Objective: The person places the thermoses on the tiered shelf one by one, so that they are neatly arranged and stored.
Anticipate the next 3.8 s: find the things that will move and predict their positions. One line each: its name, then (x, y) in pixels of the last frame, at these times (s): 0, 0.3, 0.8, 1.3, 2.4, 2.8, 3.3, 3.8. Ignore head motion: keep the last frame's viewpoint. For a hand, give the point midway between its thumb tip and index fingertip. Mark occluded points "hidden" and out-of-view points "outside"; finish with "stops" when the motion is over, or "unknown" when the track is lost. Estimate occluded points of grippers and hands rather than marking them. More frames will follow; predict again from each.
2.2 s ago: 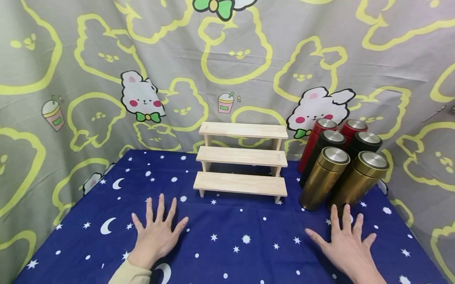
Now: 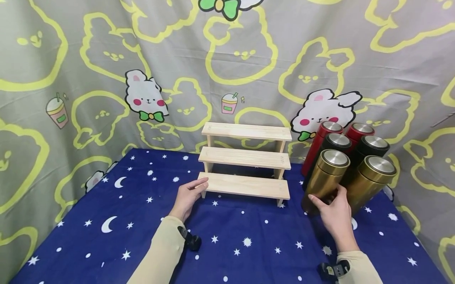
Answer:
gold thermos: (325, 181) (325, 177) (316, 158) (302, 152) (277, 134) (264, 126) (254, 119) (247, 106)
right hand: (325, 191) (322, 184) (313, 166) (299, 159) (276, 142) (263, 134) (254, 126) (246, 113)

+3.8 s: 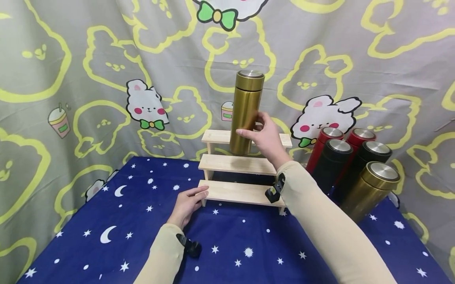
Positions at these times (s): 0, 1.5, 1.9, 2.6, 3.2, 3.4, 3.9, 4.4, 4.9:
gold thermos: (245, 114) (234, 103) stops
right hand: (245, 120) (234, 109) (234, 110) (245, 118) (264, 145) (269, 153) (288, 173) (311, 191) (330, 207)

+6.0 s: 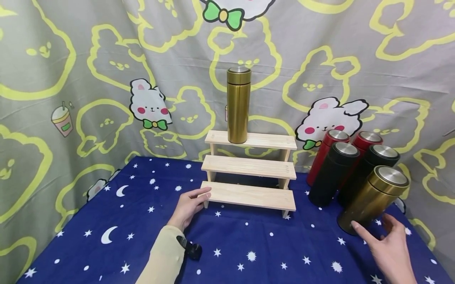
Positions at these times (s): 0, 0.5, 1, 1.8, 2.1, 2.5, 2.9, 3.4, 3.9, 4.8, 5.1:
gold thermos: (373, 200) (373, 200) (372, 200) (371, 199) (362, 194) (349, 188) (338, 179) (327, 164) (319, 151) (306, 132) (303, 130)
right hand: (377, 219) (364, 212) (358, 213) (366, 213) (358, 208) (346, 200) (337, 189) (325, 174) (316, 162) (305, 141) (300, 140)

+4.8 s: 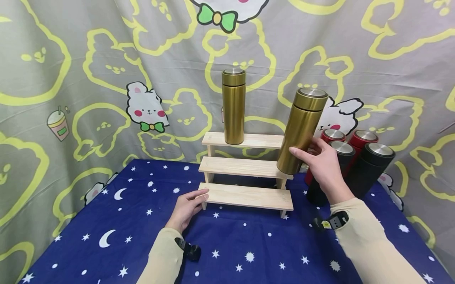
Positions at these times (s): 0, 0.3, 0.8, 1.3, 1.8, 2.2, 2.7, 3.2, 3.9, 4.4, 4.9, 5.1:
gold thermos: (301, 132) (298, 130) (292, 123) (291, 112) (287, 106) (285, 104) (283, 107) stops
right hand: (300, 141) (296, 140) (291, 133) (291, 123) (285, 116) (284, 114) (283, 115) (284, 116) (293, 128) (293, 146) (306, 169) (310, 176)

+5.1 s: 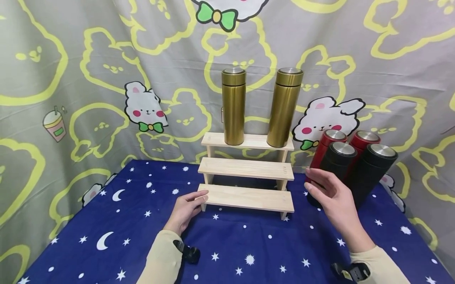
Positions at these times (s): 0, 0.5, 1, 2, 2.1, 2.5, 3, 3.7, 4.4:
right hand: (311, 177) (334, 193) (344, 193) (336, 187) (336, 186) (335, 183) (332, 182) (331, 181) (332, 177)

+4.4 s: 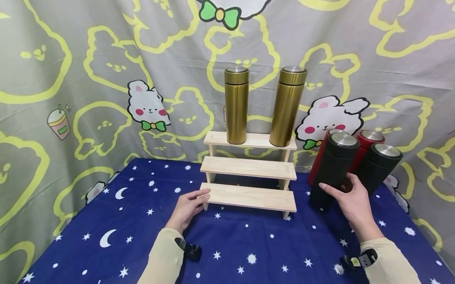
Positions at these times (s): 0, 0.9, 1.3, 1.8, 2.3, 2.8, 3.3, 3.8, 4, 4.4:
black thermos: (333, 170) (322, 161) (307, 157) (292, 150) (277, 149) (266, 149) (249, 145) (244, 139) (240, 136) (235, 136)
right hand: (335, 177) (322, 170) (306, 166) (290, 158) (277, 157) (265, 157) (248, 154) (242, 147) (238, 145) (234, 144)

